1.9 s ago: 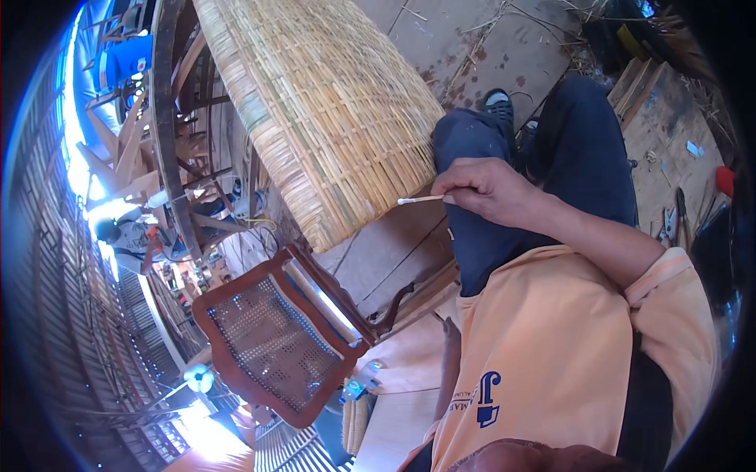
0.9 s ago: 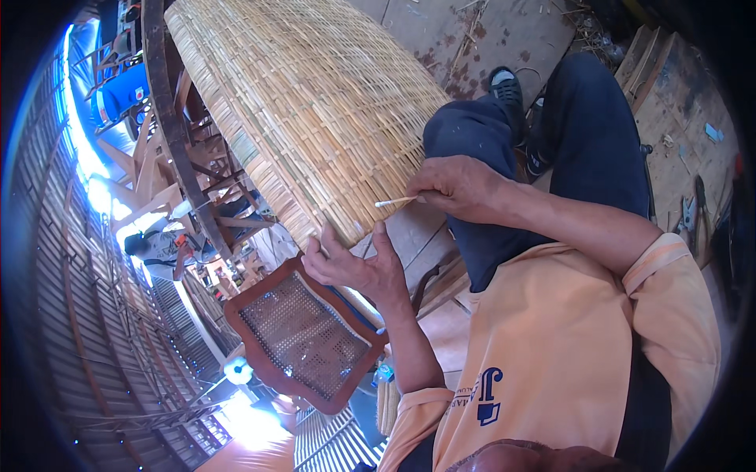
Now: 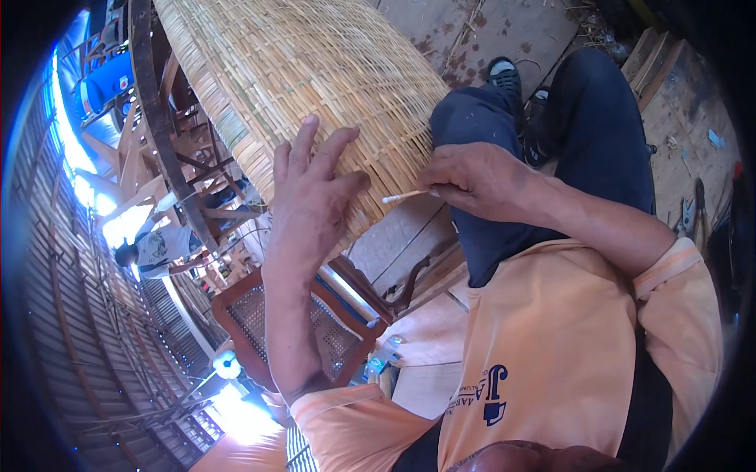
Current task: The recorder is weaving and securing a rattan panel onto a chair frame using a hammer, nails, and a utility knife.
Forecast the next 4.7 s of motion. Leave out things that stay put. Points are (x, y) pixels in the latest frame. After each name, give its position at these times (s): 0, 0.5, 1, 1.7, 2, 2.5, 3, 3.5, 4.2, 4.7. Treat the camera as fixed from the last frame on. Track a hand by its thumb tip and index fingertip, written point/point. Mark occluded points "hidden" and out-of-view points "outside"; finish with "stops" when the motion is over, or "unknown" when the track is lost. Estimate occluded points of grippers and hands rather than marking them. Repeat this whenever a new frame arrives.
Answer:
thin glue applicator stick: (406, 195) (401, 191) (391, 200) (389, 198) (388, 208) (401, 208) (392, 213) (408, 205) (355, 167) (359, 161)
left hand: (338, 196)/(357, 183) (357, 184)/(365, 181) (362, 183)/(364, 183) (364, 174)/(367, 177) (365, 172)/(367, 175) (365, 168)/(365, 175) (366, 169)/(366, 175) (267, 158)/(275, 130) (376, 223)/(347, 196) (381, 223)/(350, 200)
right hand: (436, 193)/(426, 186) (435, 189)/(422, 182) (427, 196)/(413, 192) (408, 203)/(406, 198) (402, 218)/(404, 210) (421, 207)/(426, 206) (403, 217)/(408, 213) (433, 212)/(434, 202) (371, 194)/(382, 173) (368, 190)/(381, 171)

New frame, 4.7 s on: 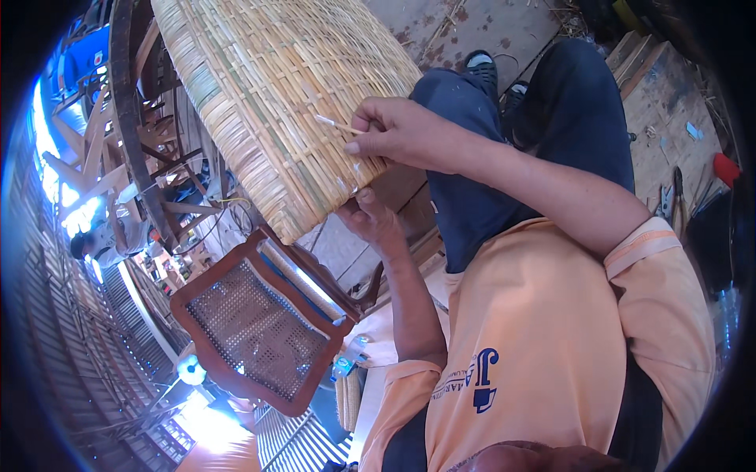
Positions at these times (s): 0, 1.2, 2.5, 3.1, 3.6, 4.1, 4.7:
thin glue applicator stick: (339, 125) (419, 90) (467, 73) (426, 168) (416, 208) hidden hidden
small clear plastic cup of white glue: hidden hidden hidden (410, 258) (404, 215) (409, 210) (417, 206)
left hand: (360, 192)/(323, 174) (383, 153)/(322, 172) (454, 300)/(433, 287) (424, 261)/(400, 255) (420, 229)/(378, 209) (426, 226)/(383, 200) (426, 227)/(389, 197)
right hand: (347, 156)/(362, 138) (426, 109)/(440, 119) (486, 95)/(474, 93) (466, 157)/(447, 155) (462, 198)/(438, 192) (443, 229)/(439, 218) (463, 201)/(452, 197)

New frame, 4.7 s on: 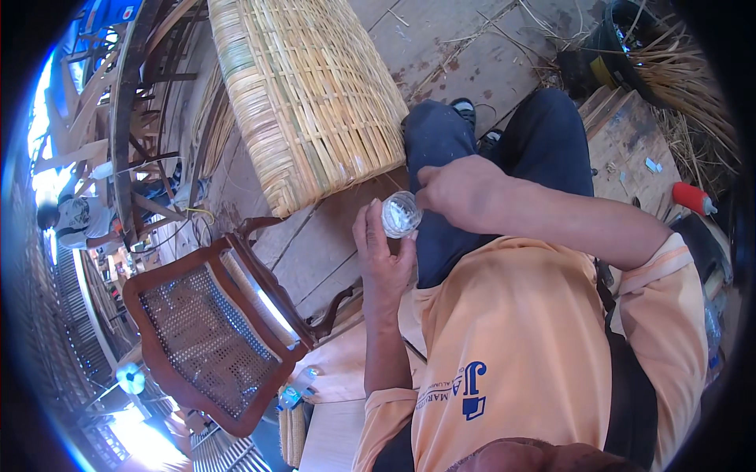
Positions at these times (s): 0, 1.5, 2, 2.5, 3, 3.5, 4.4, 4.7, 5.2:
thin glue applicator stick: hidden hidden hidden (381, 190) (394, 186) (389, 200) (386, 176) (353, 172) (345, 224)
small clear plastic cup of white glue: (400, 215) (308, 236) (307, 235) (301, 236) (297, 238) (283, 239) (297, 237) (294, 240) (311, 248)
left hand: (405, 237)/(377, 201) (331, 253)/(274, 230) (331, 253)/(273, 229) (323, 252)/(268, 229) (318, 251)/(268, 231) (300, 257)/(258, 237) (316, 254)/(273, 229) (318, 259)/(267, 230) (322, 273)/(265, 240)
right hand: (445, 210)/(434, 207) (392, 201)/(389, 189) (425, 183)/(416, 166) (402, 190)/(368, 149) (410, 192)/(380, 159) (404, 212)/(393, 173) (403, 187)/(389, 165) (385, 175)/(379, 168) (388, 214)/(371, 206)

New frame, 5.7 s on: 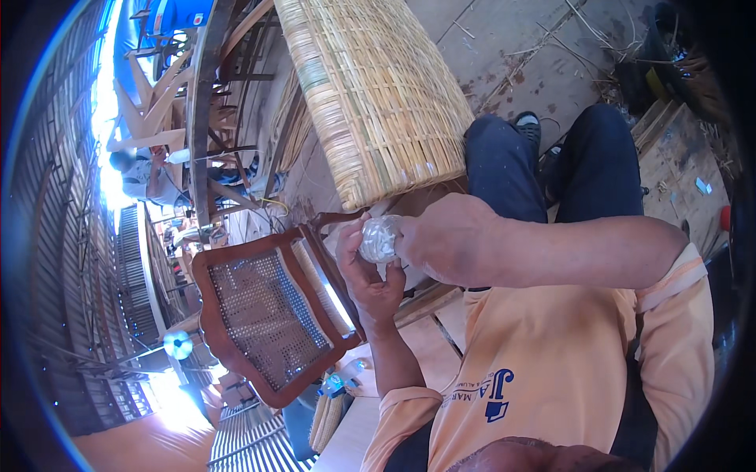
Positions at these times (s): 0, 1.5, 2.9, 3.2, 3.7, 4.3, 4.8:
small clear plastic cup of white glue: (380, 240) (404, 235) (370, 227) (370, 228) (369, 225) (378, 226) (380, 223)
left hand: (396, 256)/(357, 232) (413, 255)/(379, 223) (378, 249)/(348, 213) (379, 249)/(348, 216) (378, 250)/(350, 211) (395, 244)/(357, 216) (404, 242)/(358, 219)
right hand: (428, 252)/(423, 241) (450, 239)/(434, 238) (391, 165)/(384, 162) (413, 207)/(405, 198) (436, 219)/(415, 201) (401, 238)/(389, 223) (395, 239)/(388, 222)

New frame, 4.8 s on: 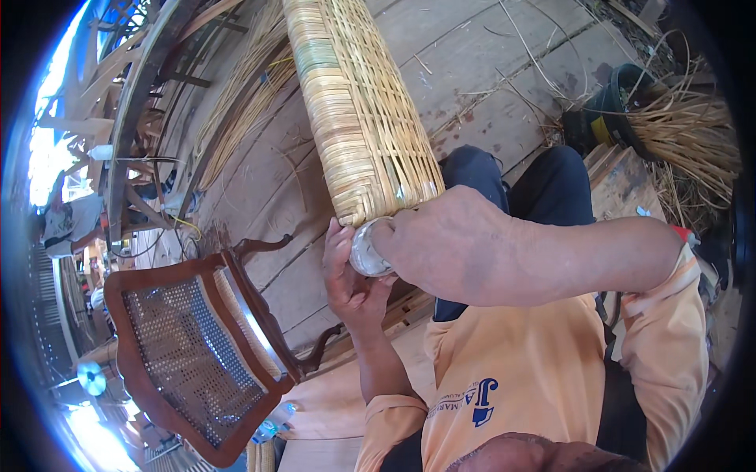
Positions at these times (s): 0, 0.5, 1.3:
right hand: (413, 264)/(404, 245) (410, 257)/(402, 252) (452, 186)/(445, 178)

